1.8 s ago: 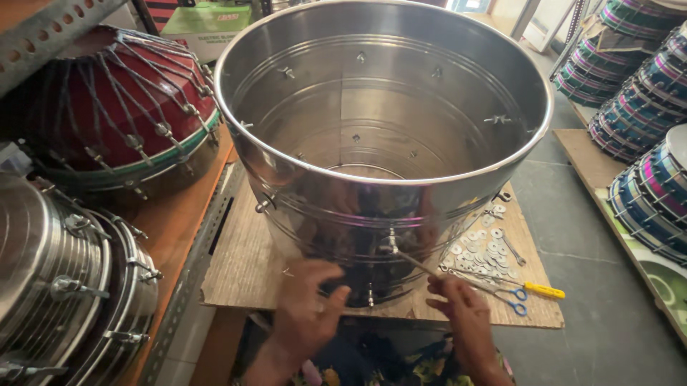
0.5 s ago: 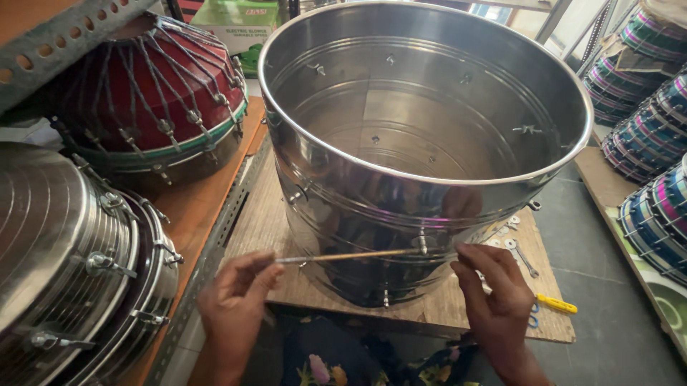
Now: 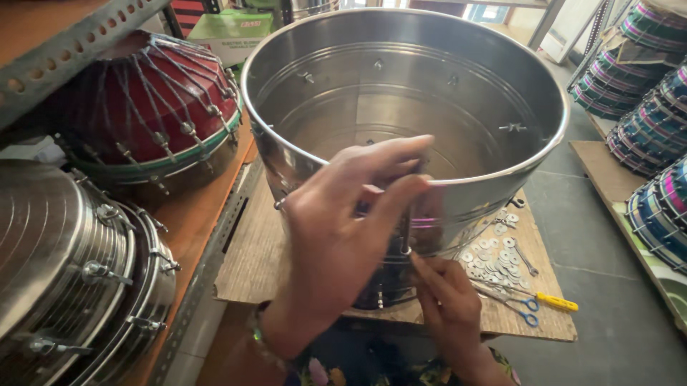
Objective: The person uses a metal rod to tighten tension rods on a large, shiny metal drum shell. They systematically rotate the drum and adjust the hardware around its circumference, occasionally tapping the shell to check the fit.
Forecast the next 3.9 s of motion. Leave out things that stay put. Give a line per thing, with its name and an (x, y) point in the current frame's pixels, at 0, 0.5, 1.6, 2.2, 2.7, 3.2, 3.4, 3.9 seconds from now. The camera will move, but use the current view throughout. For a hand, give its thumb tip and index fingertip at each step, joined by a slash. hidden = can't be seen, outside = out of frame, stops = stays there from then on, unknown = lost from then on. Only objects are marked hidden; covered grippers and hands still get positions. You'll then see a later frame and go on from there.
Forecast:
thin metal rod: (409, 212) (520, 146) (528, 202) (561, 222) (593, 241) (561, 269) (563, 252) (523, 237)
left hand: (420, 182)/(414, 141) (530, 160)/(538, 117) (266, 104)/(278, 146) (473, 197)/(437, 192) (389, 213)/(341, 184) (397, 213)/(342, 187) stops
right hand: (415, 278)/(415, 255) (451, 233)/(467, 209) (522, 214)/(512, 202) (567, 170)/(557, 170) (588, 247)/(658, 208) (612, 249)/(623, 250) (609, 234)/(643, 225) (551, 220)/(604, 204)

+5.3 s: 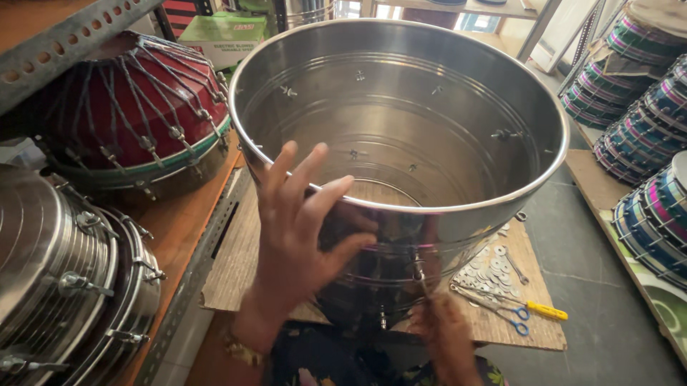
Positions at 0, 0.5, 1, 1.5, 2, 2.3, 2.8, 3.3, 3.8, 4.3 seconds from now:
thin metal rod: (426, 292) (371, 305) (366, 281) (556, 225) (451, 292) (393, 309) (372, 290) (355, 257) hidden hidden
left hand: (370, 241)/(337, 198) (324, 344)/(323, 319) (312, 292)/(306, 269) (547, 258)/(563, 220) (411, 345)/(408, 318) (385, 344)/(387, 317) (337, 308)/(340, 298) (310, 249)/(286, 225) (507, 232)/(525, 193) (519, 220)/(533, 174)
right hand: (439, 299)/(429, 299) (342, 333)/(327, 334) (347, 303)/(329, 311) (504, 239)/(582, 206) (449, 304)/(449, 292) (393, 323)/(390, 314) (434, 292)/(427, 277) (431, 289)/(434, 276) (409, 298)/(415, 285) (451, 247)/(468, 233)

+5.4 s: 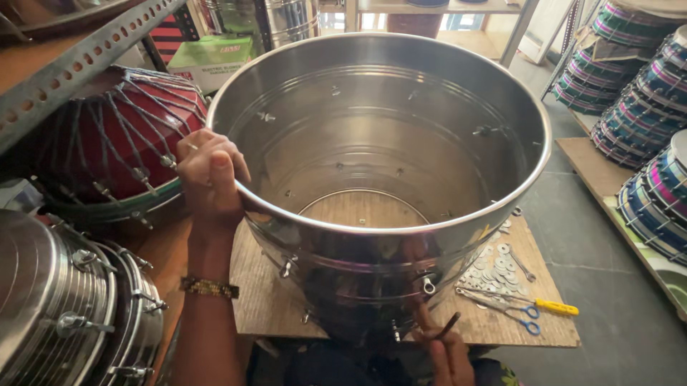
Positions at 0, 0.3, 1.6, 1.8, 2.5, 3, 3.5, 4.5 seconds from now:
large shiny steel drum shell: (376, 187) (346, 181) (341, 194) stops
thin metal rod: (444, 328) (457, 298) (447, 258) (419, 256) (411, 293) (347, 320) (375, 266) (379, 295)
left hand: (219, 151)/(237, 178) (262, 182)/(260, 207) (341, 229)/(310, 239) (335, 236)/(313, 226) (375, 356)/(370, 328) (307, 361)/(308, 343) (383, 288)/(366, 257) (318, 333)/(316, 314)
right hand: (439, 337)/(431, 330) (464, 292)/(452, 284) (437, 267)/(499, 156) (413, 262)/(442, 170) (429, 296)/(419, 297) (343, 357)/(338, 351) (376, 276)/(393, 243) (381, 326)/(381, 317)

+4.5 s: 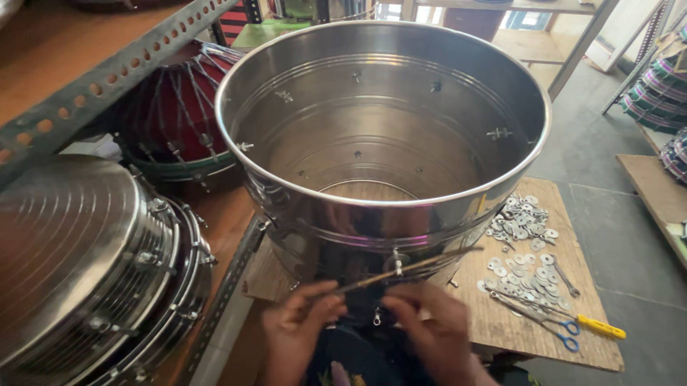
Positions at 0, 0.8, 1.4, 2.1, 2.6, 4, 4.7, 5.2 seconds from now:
large shiny steel drum shell: (380, 172) (380, 172) (380, 172) (380, 172) (380, 172) (380, 172) (410, 160) (415, 164)
thin metal rod: (395, 273) (369, 274) (422, 261) (402, 256) (387, 277) (482, 291) (561, 297) (595, 300)
left hand: (334, 299)/(334, 283) (428, 295)/(423, 264) (372, 297)/(365, 278) (412, 267)/(393, 236) (371, 289)/(369, 274) (285, 208)/(255, 139) (427, 216)/(363, 179) (410, 278)/(426, 172)
right hand: (392, 299)/(394, 291) (433, 271)/(440, 260) (369, 306)/(367, 300) (400, 277)/(406, 259) (392, 276)/(401, 267) (463, 310)/(464, 303) (514, 283)/(511, 277) (607, 296)/(611, 285)

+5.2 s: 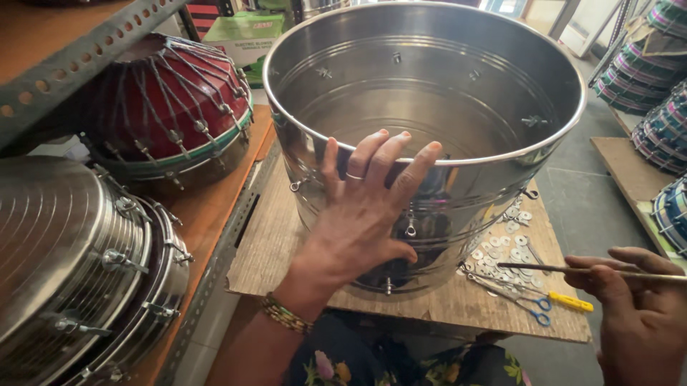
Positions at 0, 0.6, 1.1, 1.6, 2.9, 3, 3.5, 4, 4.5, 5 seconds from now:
thin metal rod: (596, 272) (560, 237) (530, 189) (499, 230) (336, 215) (334, 203) (358, 166) (419, 185) (487, 212) (500, 216)
left hand: (416, 263)/(433, 151) (405, 252)/(436, 151) (409, 248)/(432, 158) (368, 247)/(365, 241) (309, 210)/(287, 178) (319, 198)/(290, 160) (372, 186)/(355, 125) (368, 184)/(349, 150) (374, 186)/(351, 150) (366, 177)/(350, 152)
right hand: (608, 267)/(611, 257) (553, 231)/(567, 216) (487, 200)/(500, 180) (494, 229)/(493, 223) (361, 237)/(362, 217) (353, 224)/(355, 199) (376, 200)/(360, 147) (413, 202)/(423, 150) (493, 212)/(537, 181) (469, 260)/(491, 223)

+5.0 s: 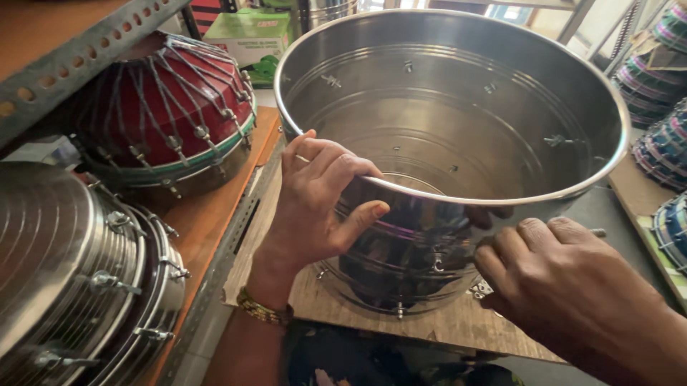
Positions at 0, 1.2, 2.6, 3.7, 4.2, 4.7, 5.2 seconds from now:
large shiny steel drum shell: (438, 163) (429, 150) (426, 167) (435, 173) (437, 174) (437, 174) (428, 175)
thin metal rod: (526, 249) (445, 289) (447, 280) (457, 289) (465, 300) (481, 307) (482, 296)
left hand: (388, 208)/(371, 178) (336, 201)/(314, 159) (379, 224)/(330, 167) (367, 202)/(336, 156) (321, 235)/(328, 246) (269, 151)/(267, 137) (339, 198)/(298, 146)
right hand: (492, 296)/(516, 256) (452, 288)/(465, 289) (450, 296)/(434, 309) (455, 301)/(434, 323) (457, 328)/(440, 352) (471, 333)/(452, 345) (475, 328)/(459, 350)

